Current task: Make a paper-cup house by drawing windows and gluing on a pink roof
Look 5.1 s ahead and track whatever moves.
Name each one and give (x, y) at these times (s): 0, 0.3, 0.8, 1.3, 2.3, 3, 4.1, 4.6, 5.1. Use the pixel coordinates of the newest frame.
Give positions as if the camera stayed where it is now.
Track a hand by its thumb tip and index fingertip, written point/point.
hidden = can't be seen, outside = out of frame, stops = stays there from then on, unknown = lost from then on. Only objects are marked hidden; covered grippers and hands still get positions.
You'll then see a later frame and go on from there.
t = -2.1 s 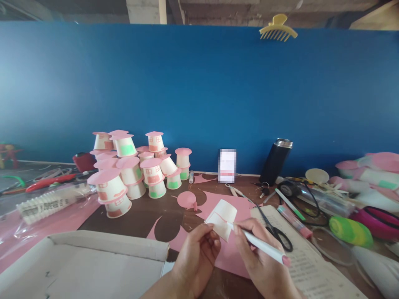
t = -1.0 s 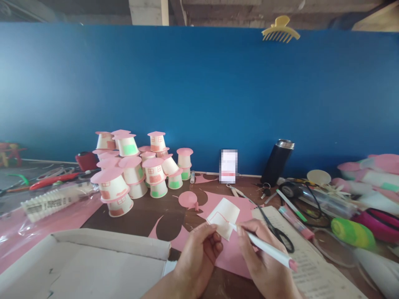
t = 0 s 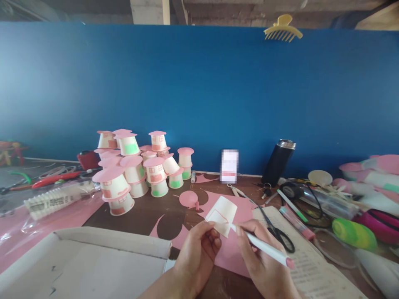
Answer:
white marker with pink end: (264, 247) (258, 249) (254, 252) (260, 226) (269, 251) (270, 245) (268, 243) stops
left hand: (213, 223)/(210, 225) (212, 223)/(209, 224) (210, 222)/(208, 223) (215, 226)/(213, 225) (217, 227)/(219, 224) stops
right hand: (239, 230)/(238, 235) (234, 234)/(234, 239) (231, 239)/(231, 244) (247, 211)/(240, 205) (249, 230)/(243, 210) (247, 231)/(242, 226) (245, 229)/(240, 226) (245, 229)/(240, 229) (244, 229)/(241, 233)

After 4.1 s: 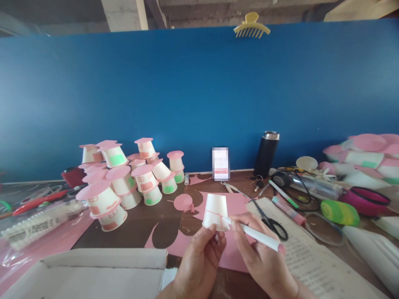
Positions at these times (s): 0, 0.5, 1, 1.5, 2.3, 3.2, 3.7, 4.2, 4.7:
left hand: (212, 228)/(213, 226) (213, 228)/(213, 227) (212, 228)/(213, 227) (212, 227)/(213, 226) (210, 226)/(211, 226) (212, 227)/(215, 226) (221, 228)/(221, 233) stops
right hand: (235, 225)/(230, 223) (235, 225)/(231, 226) (235, 226)/(232, 230) (233, 226)/(231, 232) (235, 228)/(230, 231) (235, 224)/(230, 217) (237, 224)/(231, 223) stops

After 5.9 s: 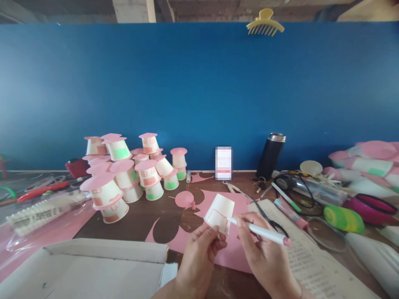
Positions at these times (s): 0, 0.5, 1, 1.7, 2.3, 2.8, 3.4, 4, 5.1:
white paper cup: (219, 213) (219, 213) (219, 213) (225, 213) (232, 218) (227, 217) (217, 209) (216, 210) (219, 213)
white marker with pink end: (261, 232) (261, 231) (262, 232) (255, 217) (260, 218) (254, 218) (264, 230) (256, 228) (253, 229)
left hand: (221, 225)/(220, 231) (220, 224)/(219, 230) (218, 224)/(218, 230) (219, 229)/(220, 227) (230, 234)/(227, 232) (222, 231)/(220, 230) (214, 224)/(211, 223) (215, 224)/(217, 223) (226, 226)/(228, 231)
right hand: (240, 221)/(236, 224) (240, 221)/(237, 225) (240, 221)/(237, 226) (242, 206)/(235, 201) (243, 205)/(237, 211) (240, 204)/(233, 208) (251, 220)/(246, 203) (239, 221)/(234, 219) (234, 226)/(231, 229)

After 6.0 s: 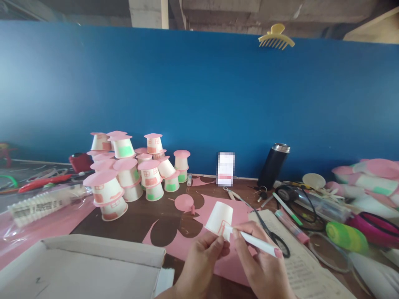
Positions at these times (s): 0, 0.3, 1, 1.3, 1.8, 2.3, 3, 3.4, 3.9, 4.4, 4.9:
left hand: (227, 234)/(230, 245) (227, 234)/(230, 244) (228, 235)/(229, 246) (228, 236)/(231, 246) (228, 236)/(231, 247) (228, 235)/(230, 245) (223, 231)/(227, 237) stops
right hand: (236, 234)/(233, 235) (235, 235)/(232, 236) (236, 234)/(233, 237) (238, 232)/(236, 235) (238, 232)/(235, 234) (235, 235)/(233, 238) (233, 238)/(231, 242) (237, 233)/(237, 235) (234, 236)/(234, 244) (241, 230)/(240, 234) (237, 234)/(238, 246)

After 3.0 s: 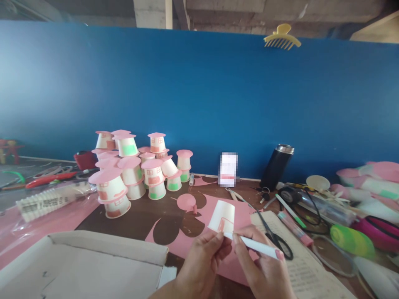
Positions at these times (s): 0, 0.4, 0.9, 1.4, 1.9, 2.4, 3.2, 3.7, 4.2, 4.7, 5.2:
white marker with pink end: (256, 246) (261, 242) (258, 244) (264, 239) (260, 241) (264, 238) (262, 239) (266, 236) (263, 237) stops
left hand: (226, 231)/(230, 237) (229, 234)/(232, 236) (227, 232)/(231, 238) (229, 234)/(232, 240) (227, 233)/(231, 238) (227, 233)/(230, 238) (226, 233)/(230, 237) (221, 233)/(225, 237) (220, 234)/(224, 236) stops
right hand: (236, 238)/(234, 242) (241, 233)/(240, 235) (238, 236)/(237, 244) (244, 231)/(243, 234) (240, 234)/(241, 246) (244, 230)/(244, 239) (242, 232)/(241, 241) (244, 227)/(244, 236) (242, 231)/(243, 241) stops

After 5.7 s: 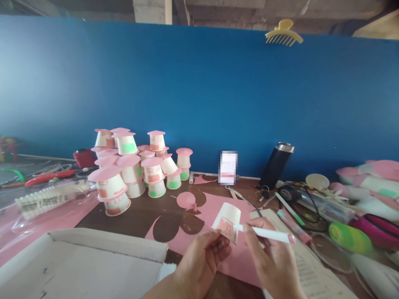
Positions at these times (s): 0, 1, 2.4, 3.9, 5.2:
white paper cup: (227, 222) (226, 219) (227, 221) (233, 228) (228, 223)
white marker with pink end: (266, 233) (258, 237) (269, 231) stops
left hand: (219, 231)/(221, 233) (218, 231)/(220, 232) (218, 231)/(220, 234) (230, 236)/(233, 245) (221, 229)/(224, 235)
right hand: (245, 227)/(244, 235) (238, 232)/(238, 240) (246, 224)/(247, 233) (244, 226)/(243, 233) (246, 226)/(247, 235)

